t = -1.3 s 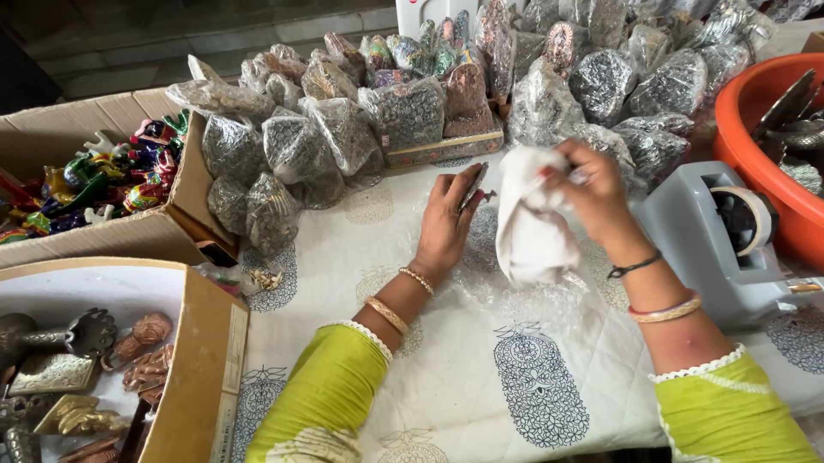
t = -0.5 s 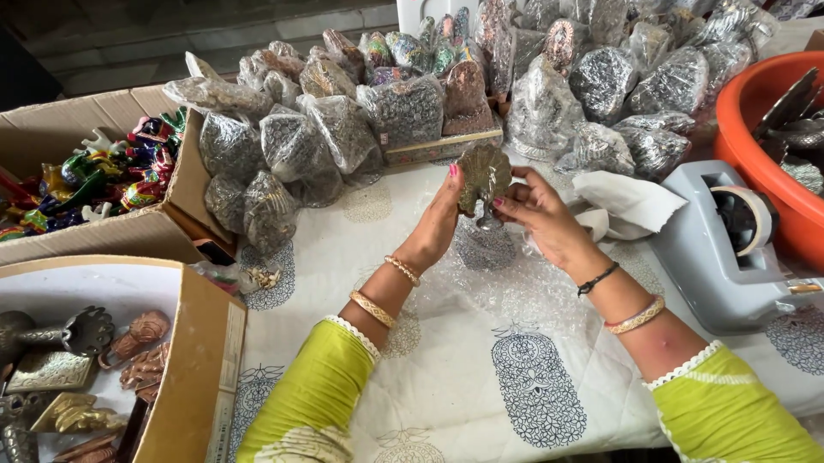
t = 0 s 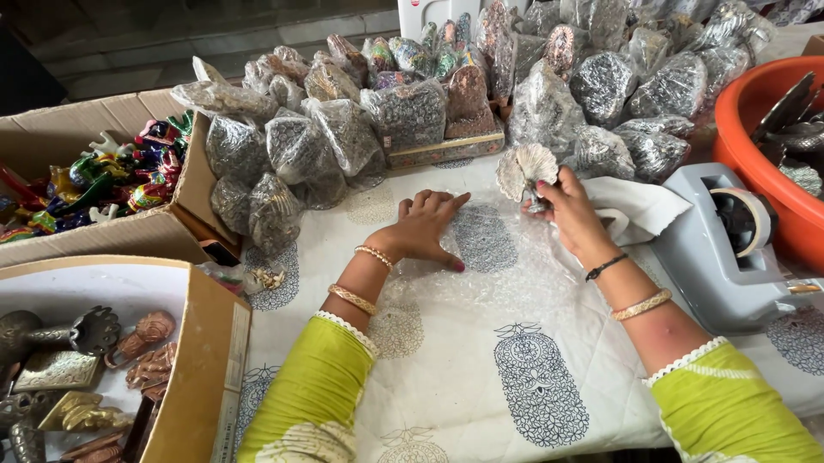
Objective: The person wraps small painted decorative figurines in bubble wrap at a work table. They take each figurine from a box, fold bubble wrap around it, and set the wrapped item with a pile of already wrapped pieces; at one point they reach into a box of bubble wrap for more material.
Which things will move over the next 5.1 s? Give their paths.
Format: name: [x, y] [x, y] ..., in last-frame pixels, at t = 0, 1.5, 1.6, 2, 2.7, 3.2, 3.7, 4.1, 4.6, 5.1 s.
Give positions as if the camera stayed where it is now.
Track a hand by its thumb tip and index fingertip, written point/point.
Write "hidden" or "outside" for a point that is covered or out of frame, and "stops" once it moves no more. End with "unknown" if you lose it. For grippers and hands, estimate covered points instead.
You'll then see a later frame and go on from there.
fan-shaped metal ornament: [528, 175] [476, 228] [478, 228] [484, 234] [477, 230] [475, 230] [480, 230] [480, 230] [476, 232] [467, 205]
painted blue camel figurine: hidden hidden hidden hidden hidden hidden [128, 126] [84, 123] [18, 56] [197, 120]
clear bubble wrap sheet: [487, 255] [469, 246] stops
right hand: [537, 183]/[536, 176] [477, 259]/[477, 224] [481, 259]/[480, 223] [493, 251]/[484, 226] [479, 263]/[477, 227] [475, 263]/[474, 226] [477, 264]/[481, 228] [481, 264]/[480, 227] [477, 265]/[474, 225] [480, 215]/[480, 201]

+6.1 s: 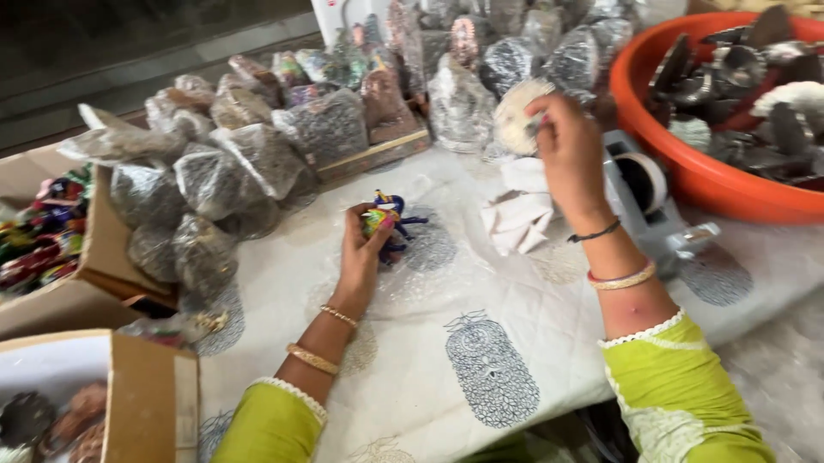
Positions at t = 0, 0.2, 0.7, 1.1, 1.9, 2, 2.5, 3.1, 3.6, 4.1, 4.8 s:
white cloth: [520, 212] [520, 212] [520, 212] [515, 213] [415, 175] [430, 172] [417, 182] [407, 204] [485, 199] stops
fan-shaped metal ornament: [524, 116] [655, 80] hidden hidden hidden hidden hidden hidden hidden hidden hidden
painted blue camel figurine: [385, 223] [385, 220] [391, 215] [397, 212] [408, 220] [393, 209] [387, 209] [361, 201] [369, 191] [417, 183] [363, 250]
clear bubble wrap sheet: [418, 255] [418, 255] [418, 255] [418, 255] [418, 255] [418, 255] [418, 255] [418, 255] [418, 255] [418, 255] [401, 264]
left hand: [389, 219]/[379, 206] [392, 221]/[376, 207] [402, 227]/[384, 207] [407, 227]/[390, 202] [407, 229]/[392, 205] [396, 224]/[382, 201] [384, 219]/[376, 202] [358, 213]/[349, 198] [362, 205]/[352, 187] [386, 232]/[373, 199] [367, 282]/[340, 219]
right hand: [544, 126]/[530, 113] [684, 94]/[666, 78] [670, 121]/[670, 112] [514, 214]/[517, 191] [431, 176]/[435, 189] [438, 167]/[434, 180] [420, 181]/[419, 183] [432, 202]/[425, 190] [423, 195]/[417, 167] [431, 190]/[422, 178] [396, 242]/[359, 224]

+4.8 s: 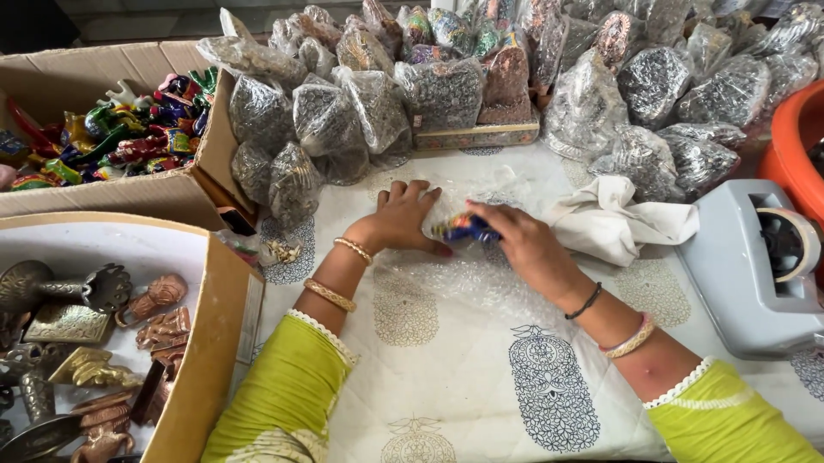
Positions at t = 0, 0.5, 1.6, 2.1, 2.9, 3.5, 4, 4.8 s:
painted blue camel figurine: [466, 229] [470, 244] [475, 232] [485, 236] stops
left hand: [448, 262]/[436, 191] [426, 268]/[431, 193] [425, 194]/[416, 165] [435, 188]/[439, 174] [462, 218]/[472, 197] [481, 250]/[478, 241] [476, 264]/[487, 227] [478, 251]/[484, 212]
right hand: [496, 232]/[468, 202] [480, 279]/[465, 219] [488, 229]/[489, 206] [520, 215]/[532, 171] [524, 225]/[519, 204] [522, 271]/[511, 263] [512, 262]/[515, 219] [504, 242]/[508, 233]

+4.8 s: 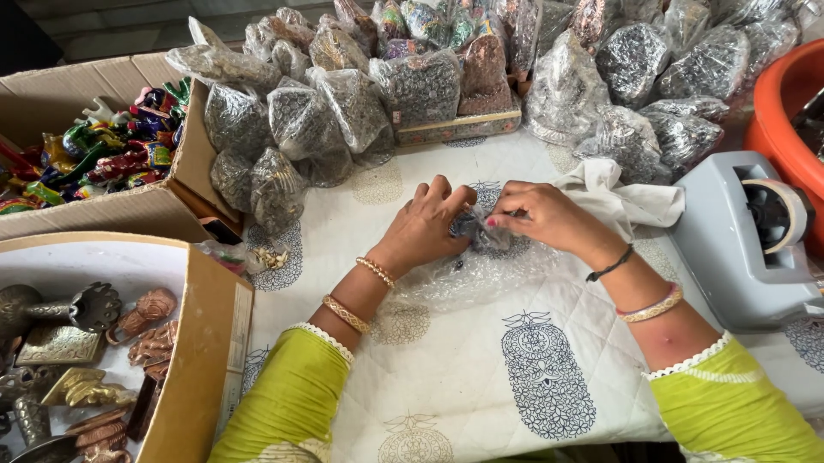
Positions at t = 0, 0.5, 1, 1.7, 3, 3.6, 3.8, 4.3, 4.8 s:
clear bubble wrap sheet: [476, 255] [473, 255] [479, 253] [468, 261] [467, 262] [465, 263] [469, 261] [465, 265] [460, 263]
left hand: [466, 242]/[469, 202] [464, 246]/[487, 210] [463, 248]/[487, 220] [468, 252]/[481, 212] [470, 255]/[482, 204] [485, 247]/[479, 200] [482, 252]/[477, 205] [483, 251]/[478, 205] [469, 235]/[473, 204]
right hand: [491, 231]/[495, 221] [490, 229]/[491, 206] [509, 213]/[502, 197] [500, 217]/[490, 207] [481, 241]/[485, 196] [475, 237]/[480, 197] [496, 212]/[492, 197] [494, 273]/[483, 234] [488, 254]/[486, 236]

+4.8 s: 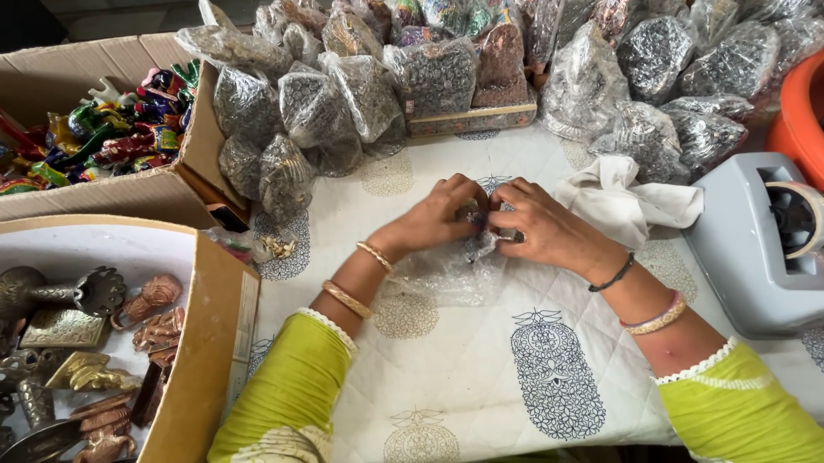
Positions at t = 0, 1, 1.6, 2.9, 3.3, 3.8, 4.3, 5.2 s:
clear bubble wrap sheet: [469, 258] [470, 259] [464, 254] [490, 246] [489, 246] [496, 250] [495, 246] [493, 241]
left hand: [478, 230]/[483, 199] [462, 232]/[465, 225] [431, 223]/[440, 213] [479, 240]/[482, 221] [457, 220]/[454, 202] [470, 250]/[465, 227] [472, 250]/[473, 236] [477, 251]/[485, 193]
right hand: [497, 250]/[495, 232] [489, 256]/[475, 207] [487, 251]/[474, 234] [500, 226]/[490, 203] [488, 240]/[486, 216] [493, 242]/[490, 233] [496, 219]/[498, 205] [488, 245]/[490, 195]

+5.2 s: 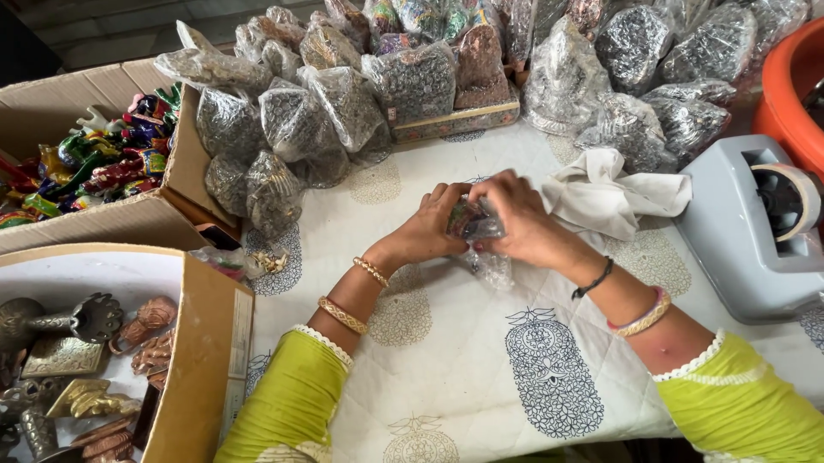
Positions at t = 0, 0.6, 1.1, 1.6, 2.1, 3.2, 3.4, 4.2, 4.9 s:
painted blue camel figurine: [472, 220] [478, 213] [482, 213] [475, 211] [454, 207] [473, 219] [471, 220] [488, 230] [492, 235]
clear bubble wrap sheet: [483, 242] [483, 234] [487, 234] [490, 234] [456, 222] [484, 237] [479, 239] [484, 253] [477, 253]
left hand: [467, 253]/[472, 195] [480, 258]/[473, 191] [475, 251]/[471, 195] [476, 245]/[463, 199] [456, 234]/[445, 196] [473, 258]/[474, 203] [468, 259]/[476, 202] [463, 263]/[470, 246] [455, 249]/[466, 234]
right hand: [479, 246]/[475, 197] [479, 244]/[478, 189] [486, 242]/[481, 182] [494, 221]/[492, 195] [482, 247]/[469, 238] [508, 267]/[481, 222] [503, 259]/[487, 242] [503, 264]/[490, 240] [489, 256]/[488, 239]

